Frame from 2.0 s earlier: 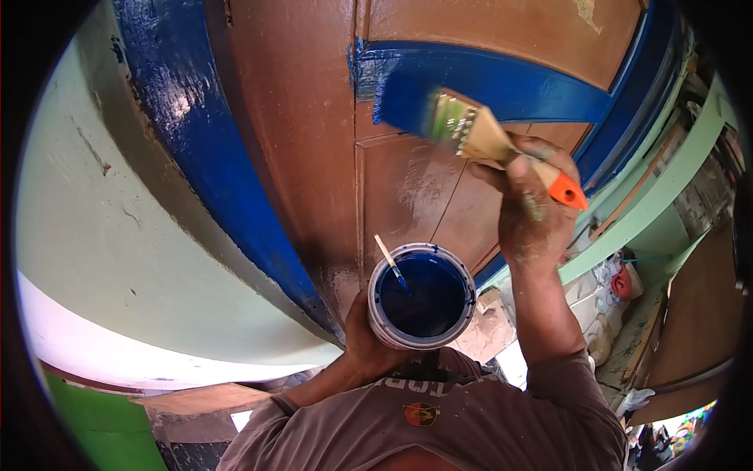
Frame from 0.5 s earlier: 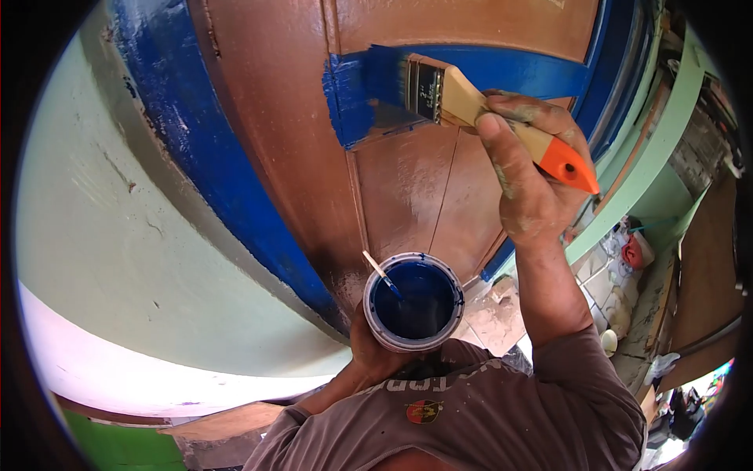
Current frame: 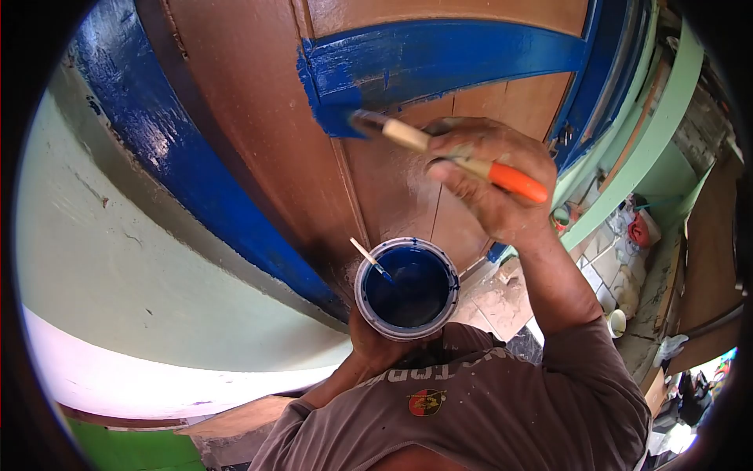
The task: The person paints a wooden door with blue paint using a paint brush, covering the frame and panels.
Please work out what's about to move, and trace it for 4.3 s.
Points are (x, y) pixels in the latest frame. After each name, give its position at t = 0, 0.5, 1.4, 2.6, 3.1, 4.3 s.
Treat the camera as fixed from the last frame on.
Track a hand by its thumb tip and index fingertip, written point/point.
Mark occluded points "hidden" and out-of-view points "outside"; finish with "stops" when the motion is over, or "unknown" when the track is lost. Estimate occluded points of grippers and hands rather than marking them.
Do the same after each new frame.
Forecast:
wide paint brush with orange-tipped wooden handle: (438, 148) (466, 152) (534, 123) (489, 134) (549, 115) (614, 104)
open can of blue paint: (407, 288) (405, 291) (415, 288) (416, 286) (425, 283) (474, 257)
left hand: (353, 285)/(412, 271) (355, 286)/(412, 276) (366, 281)/(429, 272) (380, 277)/(437, 274) (391, 274)/(445, 269) (456, 242)/(494, 236)
right hand: (437, 175)/(453, 145) (451, 192)/(462, 167) (529, 143)/(529, 132) (494, 159)/(501, 144) (534, 137)/(542, 126) (614, 104)/(614, 102)

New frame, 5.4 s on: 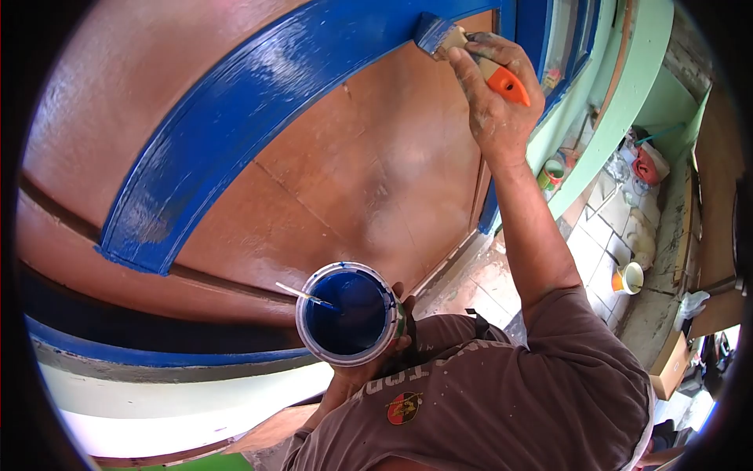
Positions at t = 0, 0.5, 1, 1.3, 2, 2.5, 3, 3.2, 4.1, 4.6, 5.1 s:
wide paint brush with orange-tipped wooden handle: (471, 59) (308, 219) (316, 249) (270, 270) (250, 248) (265, 224) (266, 244) (255, 236) (292, 193) (343, 145) (422, 86)
open can of blue paint: (349, 314) (312, 349) (290, 378) (291, 388) (292, 379) hidden hidden hidden hidden hidden hidden
left hand: (318, 308)/(372, 282) (282, 342)/(334, 323) (275, 351)/(315, 340) (275, 350)/(312, 337) (272, 347)/(307, 335) unknown
right hand: (448, 56)/(472, 53) (297, 234)/(314, 211) (349, 264)/(350, 230) (294, 274)/(295, 249) (268, 249)/(269, 228) (288, 224)/(289, 205) (291, 240)/(291, 222) (278, 233)/(278, 217) (326, 187)/(326, 171) (373, 142)/(370, 132) (450, 85)/(446, 81)

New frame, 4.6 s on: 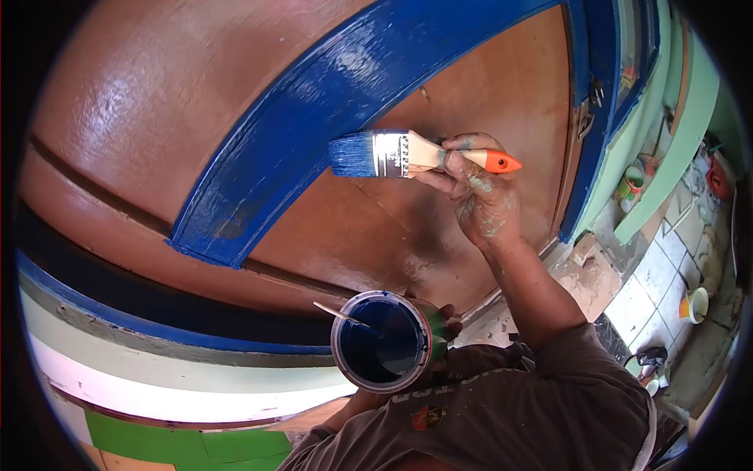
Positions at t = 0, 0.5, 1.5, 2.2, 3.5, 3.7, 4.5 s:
wide paint brush with orange-tipped wooden handle: (424, 155) (502, 94) (609, 44) hidden hidden hidden hidden
right hand: (454, 154)/(451, 143) (530, 94)/(526, 89) (628, 58)/(621, 52) unknown

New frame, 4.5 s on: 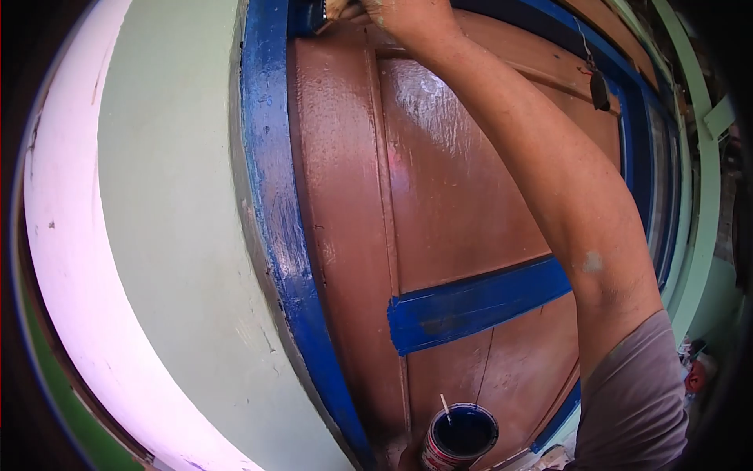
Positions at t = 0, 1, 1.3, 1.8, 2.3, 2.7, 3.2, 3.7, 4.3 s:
wide paint brush with orange-tipped wooden handle: (332, 11) (364, 169) (337, 110) (393, 343) (498, 368) (484, 388) (488, 392) (511, 390) (491, 311)
right hand: outside (348, 176)/(361, 173) (355, 71)/(360, 79) (391, 349)/(398, 338) (498, 352)/(500, 338) (480, 398)/(481, 384) (483, 396)/(485, 384) (530, 365)/(521, 364) (515, 309)/(506, 294)

